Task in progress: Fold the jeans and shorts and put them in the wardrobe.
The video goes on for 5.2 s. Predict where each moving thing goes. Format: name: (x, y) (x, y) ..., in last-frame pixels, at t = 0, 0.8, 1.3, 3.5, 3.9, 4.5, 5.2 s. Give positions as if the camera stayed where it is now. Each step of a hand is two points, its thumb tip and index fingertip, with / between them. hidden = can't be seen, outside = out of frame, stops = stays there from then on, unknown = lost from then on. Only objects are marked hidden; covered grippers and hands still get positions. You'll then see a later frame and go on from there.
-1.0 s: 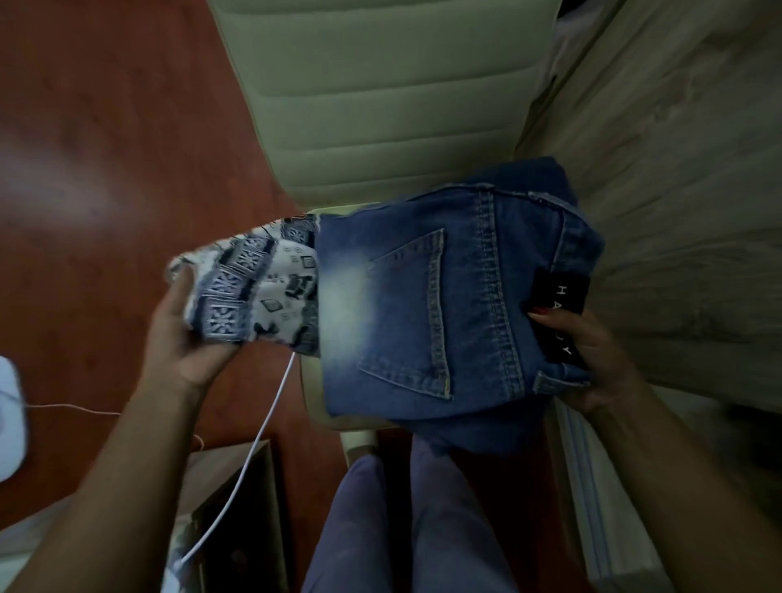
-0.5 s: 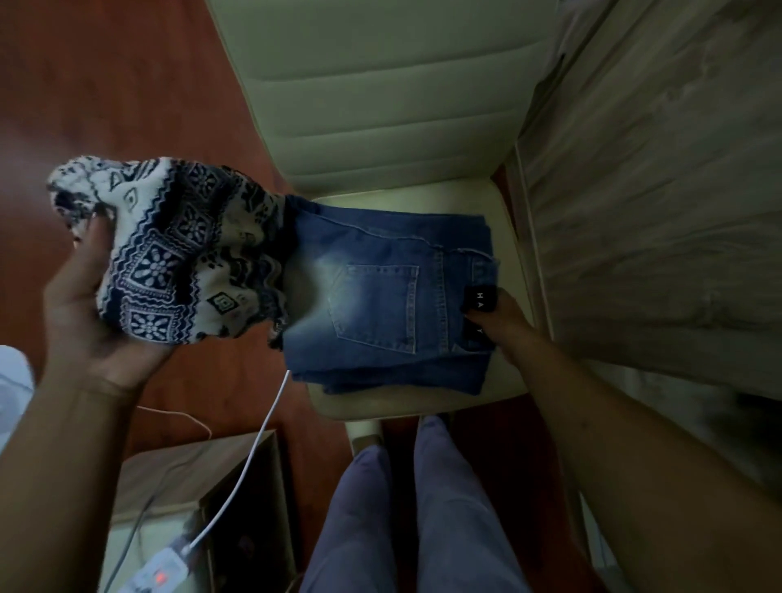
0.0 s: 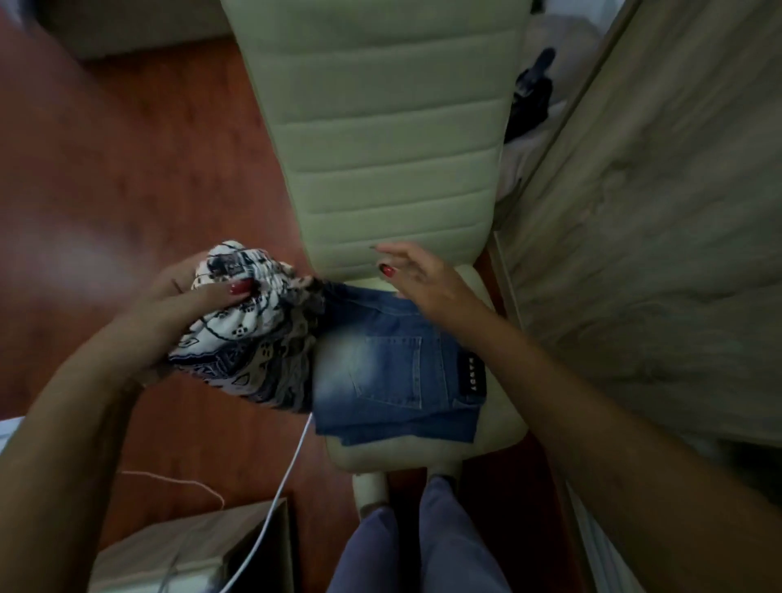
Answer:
black and white patterned shorts: (254, 330) hidden hidden (325, 304) (434, 351) (379, 333) (376, 340)
right hand: (379, 269)/(369, 247) (394, 174)/(362, 54) outside (425, 268)/(485, 204) (531, 365)/(548, 351) (356, 382)/(358, 335) (432, 365)/(433, 354)

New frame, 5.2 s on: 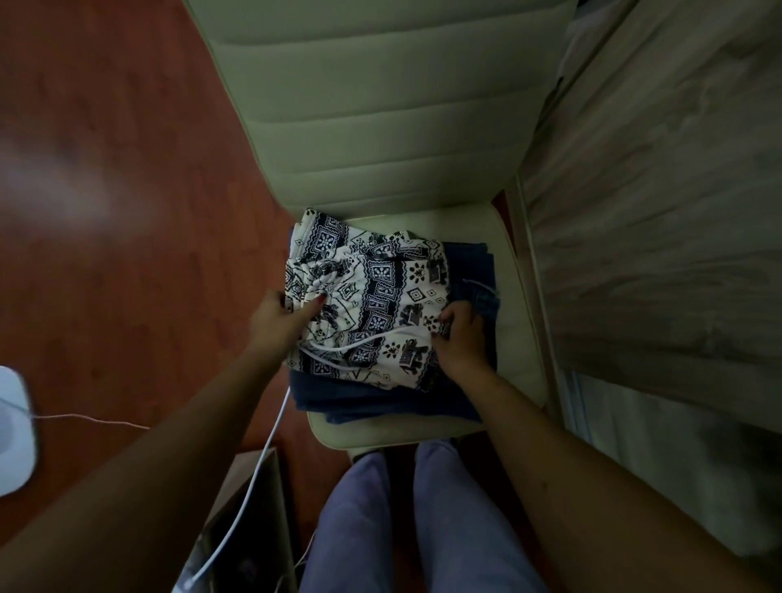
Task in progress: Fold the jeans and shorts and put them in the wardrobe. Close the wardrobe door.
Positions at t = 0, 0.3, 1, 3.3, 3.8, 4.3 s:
blue jeans: (397, 399) (397, 399) (391, 404) (732, 478) outside outside
black and white patterned shorts: (369, 306) (392, 321) (385, 319) (743, 467) outside outside
left hand: (324, 296)/(305, 300) (353, 333)/(345, 334) (337, 332)/(334, 337) (703, 453)/(705, 426) outside unknown
right hand: (440, 334)/(442, 320) (476, 338)/(477, 333) (451, 339)/(465, 323) (740, 504)/(766, 498) outside unknown

